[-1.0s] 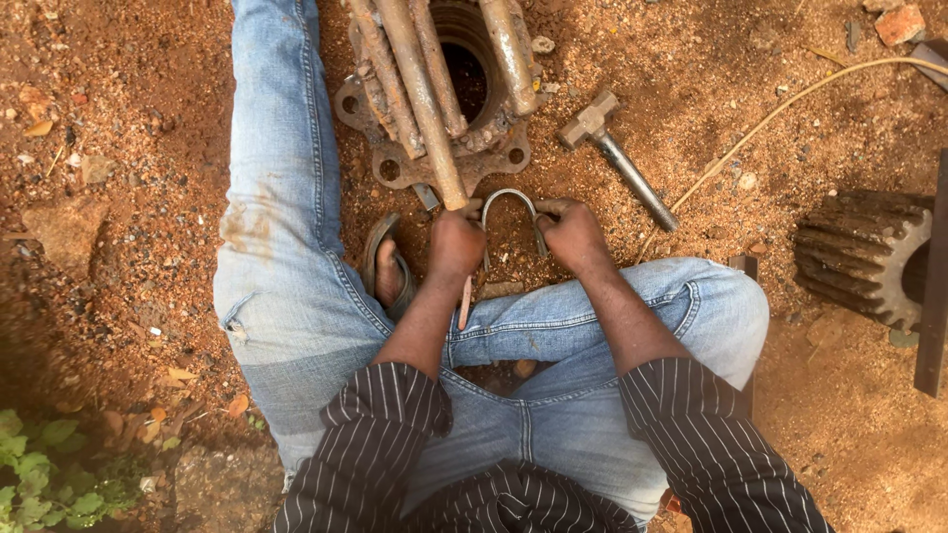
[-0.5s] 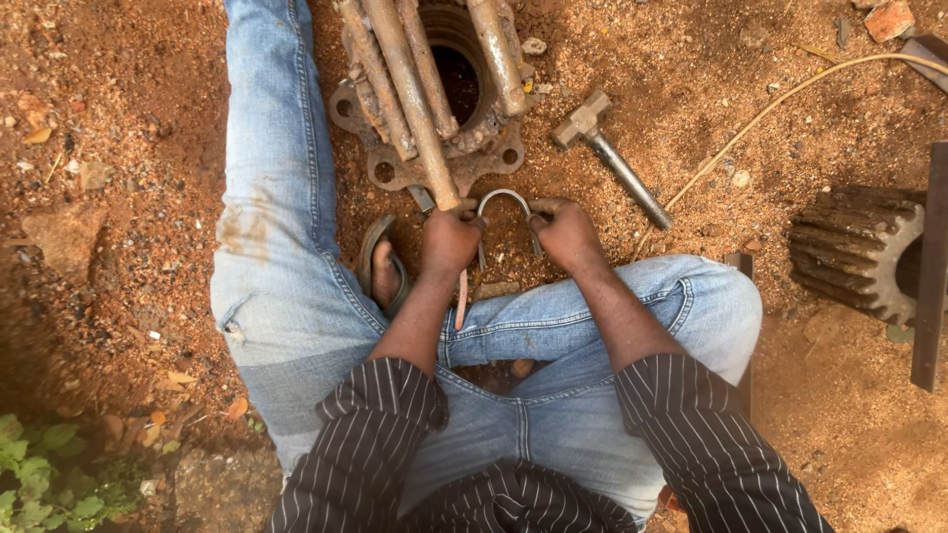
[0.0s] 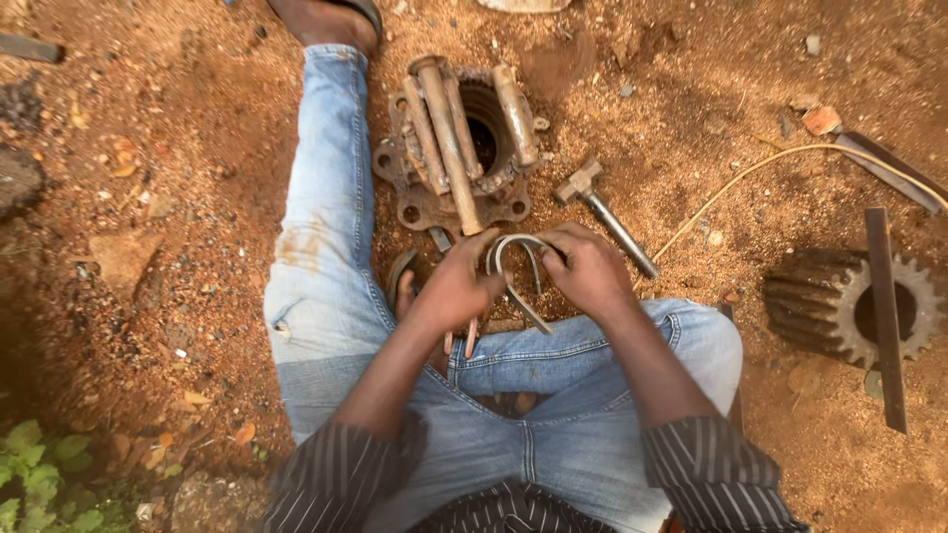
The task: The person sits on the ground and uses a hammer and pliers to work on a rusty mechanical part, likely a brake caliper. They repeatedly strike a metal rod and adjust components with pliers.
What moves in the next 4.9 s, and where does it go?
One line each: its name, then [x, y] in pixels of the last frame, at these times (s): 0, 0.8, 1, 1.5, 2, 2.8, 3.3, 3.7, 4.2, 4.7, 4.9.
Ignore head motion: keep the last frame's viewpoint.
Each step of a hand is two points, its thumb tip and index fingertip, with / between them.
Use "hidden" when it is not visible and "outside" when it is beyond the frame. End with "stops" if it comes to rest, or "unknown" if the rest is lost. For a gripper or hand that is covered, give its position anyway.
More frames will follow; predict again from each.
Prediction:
U-shaped flat metal strip: [511, 252] [431, 223] [420, 225] [453, 249] [493, 133] [507, 138] [505, 142] [505, 119] [469, 206] [524, 263] [527, 238]
metal-handled hammer: [604, 215] [604, 215] [604, 215] [604, 215] [602, 211] [597, 205] [909, 307] [939, 80] [601, 207] [613, 201] [613, 201]
pink-handled pliers: [471, 329] [473, 310] [472, 307] [441, 312] stops
left hand: [507, 276]/[494, 220] [402, 202]/[419, 194] [378, 197]/[399, 191] [428, 221]/[444, 213] [471, 169]/[468, 110] [490, 115]/[490, 101] [469, 101]/[479, 90] [467, 118]/[468, 80] [436, 165]/[452, 165] [505, 300]/[501, 263] [504, 296]/[482, 260]
right hand: [548, 258]/[541, 246] [467, 329]/[487, 323] [457, 330]/[467, 329] [508, 269]/[502, 263] [519, 120]/[509, 121] [606, 231]/[615, 232] [722, 201]/[686, 204] [837, 187]/[793, 197] [632, 214]/[625, 216] [549, 288]/[540, 288] [551, 276]/[547, 271]

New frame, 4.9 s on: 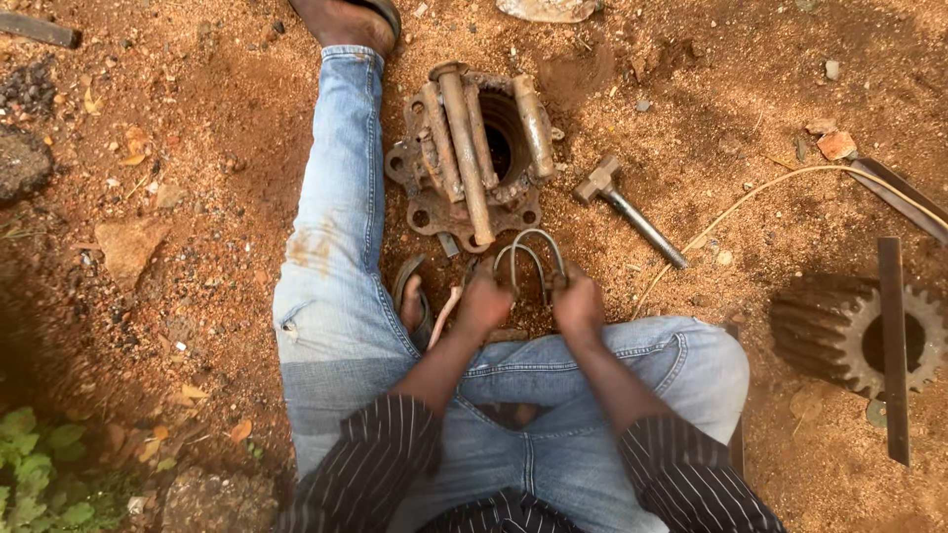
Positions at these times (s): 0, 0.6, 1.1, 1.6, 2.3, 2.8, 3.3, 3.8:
U-shaped flat metal strip: [533, 237] [515, 248] [516, 247] [513, 248] [510, 245] [511, 248] stops
left hand: [508, 294]/[487, 256] [493, 294]/[487, 258] [500, 284]/[484, 257] [489, 281]/[479, 258] [494, 292]/[474, 266] [495, 306]/[475, 273] [495, 310]/[480, 282] [500, 298]/[480, 268]
right hand: [556, 275]/[552, 270] [539, 288]/[540, 270] [538, 285]/[541, 272] [554, 271]/[545, 264] [542, 283]/[540, 276] [536, 303]/[541, 286] stops

